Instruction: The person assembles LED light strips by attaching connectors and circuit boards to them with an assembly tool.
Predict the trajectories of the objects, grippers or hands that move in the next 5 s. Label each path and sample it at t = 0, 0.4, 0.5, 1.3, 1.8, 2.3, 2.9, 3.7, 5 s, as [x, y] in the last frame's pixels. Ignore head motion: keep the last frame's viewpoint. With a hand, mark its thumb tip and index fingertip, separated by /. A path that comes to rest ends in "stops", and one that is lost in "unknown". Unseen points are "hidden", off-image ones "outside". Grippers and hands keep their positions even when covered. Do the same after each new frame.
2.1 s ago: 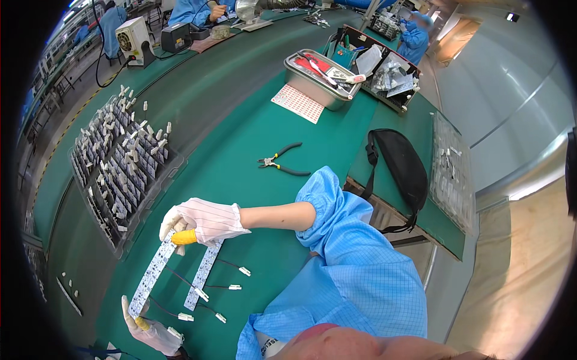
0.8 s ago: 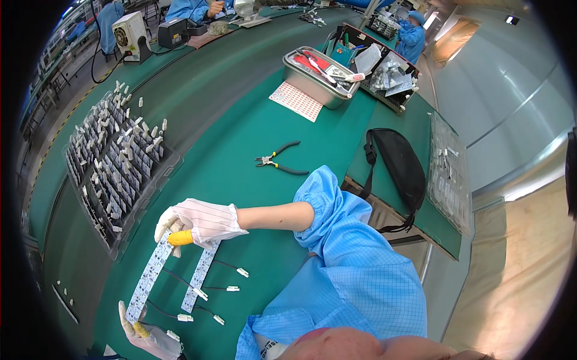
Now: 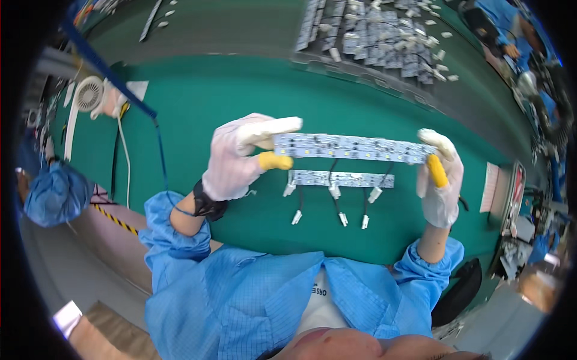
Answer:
long white LED circuit board with three connectors: [353, 148] [347, 150] [348, 150] [335, 145] [334, 143] [342, 140] [346, 140] [345, 140] outside
left hand: [291, 162]/[292, 122] [287, 172]/[284, 124] [285, 170]/[282, 123] [266, 127]/[265, 97] [262, 138]/[258, 99] [278, 142]/[274, 99] [279, 132]/[273, 99] [280, 137]/[282, 119] [257, 74]/[255, 48]
right hand: [433, 156]/[424, 133] [436, 163]/[426, 136] [432, 163]/[427, 138] [433, 182]/[415, 145] [443, 192]/[414, 139] [422, 167]/[414, 139] [425, 173]/[415, 141] [433, 172]/[407, 150] [383, 177]/[379, 150]

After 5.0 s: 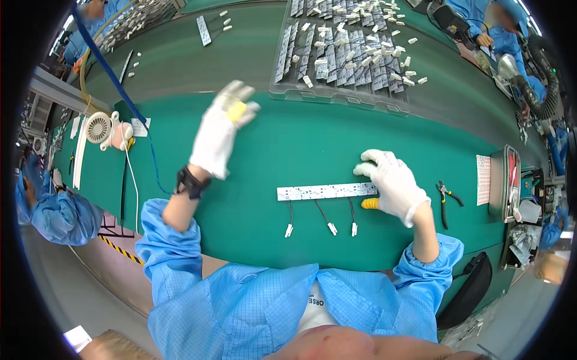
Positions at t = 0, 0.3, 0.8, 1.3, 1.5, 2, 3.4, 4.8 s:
white LED circuit board with wired connectors: [332, 191] [339, 182] [327, 159] [328, 160] [330, 163] [326, 163] [325, 173] [317, 165]
left hand: [242, 107]/[240, 84] [257, 152]/[279, 122] [277, 180]/[277, 146] [271, 179]/[270, 148] [273, 183]/[270, 148] [260, 170]/[260, 139] [272, 196]/[266, 153] [255, 169]/[268, 156]
right hand: [369, 187]/[359, 161] [384, 176]/[382, 159] [395, 154]/[385, 139] [403, 158]/[391, 142] [403, 161]/[395, 143] [400, 169]/[393, 147] [381, 161]/[382, 143] [483, 148]/[492, 139]

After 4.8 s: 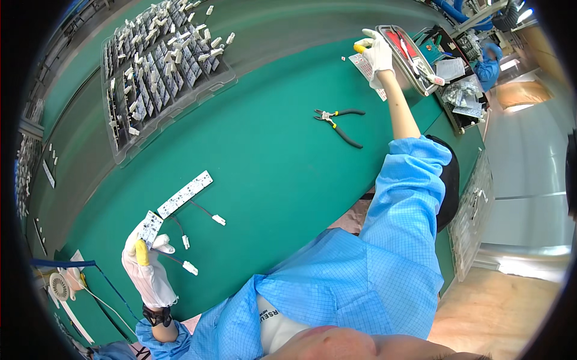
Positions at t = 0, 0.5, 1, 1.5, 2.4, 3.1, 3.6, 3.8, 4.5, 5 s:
white LED circuit board with wired connectors: [185, 193] [185, 193] [185, 193] [185, 193] [185, 193] [185, 193] [187, 192] [180, 196] [177, 197] [175, 205]
short LED circuit board piece with one connector: [150, 229] [158, 225] [166, 226] [236, 187] [202, 208] [459, 165] hidden hidden hidden hidden
left hand: [138, 240]/[146, 219] [145, 240]/[153, 220] [146, 237]/[156, 219] [193, 226]/[202, 208] [194, 242]/[186, 194] [153, 199]/[142, 172] [176, 205]/[167, 189] [174, 216]/[165, 204] [170, 234]/[153, 207] [163, 235]/[146, 210]
right hand: [356, 47]/[361, 33] [353, 57]/[350, 41] [327, 59]/[330, 32] [237, 198]/[184, 171] [233, 208]/[202, 192] [477, 162]/[475, 163] [366, 93]/[344, 65] [209, 194]/[189, 154] [195, 174]/[190, 154] [200, 178]/[192, 158]

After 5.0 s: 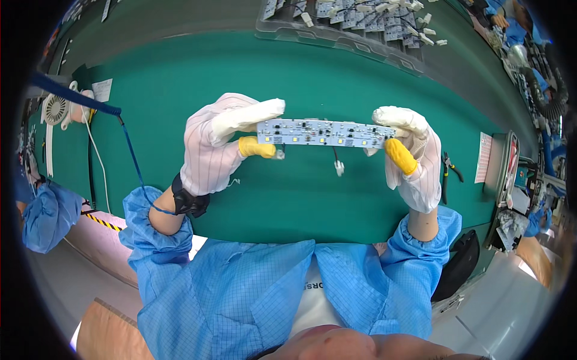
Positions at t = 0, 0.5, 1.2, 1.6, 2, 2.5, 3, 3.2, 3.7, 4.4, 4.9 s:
white LED circuit board with wired connectors: [325, 133] [329, 127] [323, 127] [325, 125] [318, 122] [320, 132] [319, 128] [313, 124] [324, 124] [320, 122] [310, 121]
left hand: [276, 150]/[276, 106] [269, 132]/[265, 92] [271, 141]/[270, 99] [272, 131]/[275, 92] [263, 115]/[252, 79] [275, 158]/[273, 106] [262, 129]/[258, 89] [257, 127]/[250, 84] [270, 128]/[270, 92] [266, 113]/[276, 99] [253, 117]/[277, 97]
right hand: [391, 142]/[381, 110] [394, 162]/[373, 114] [395, 148]/[378, 111] [405, 152]/[382, 104] [402, 159]/[371, 105] [396, 143]/[381, 108] [394, 157]/[375, 112] [389, 157]/[372, 112] [390, 151]/[380, 111] [391, 133]/[370, 126] [373, 125]/[354, 103]

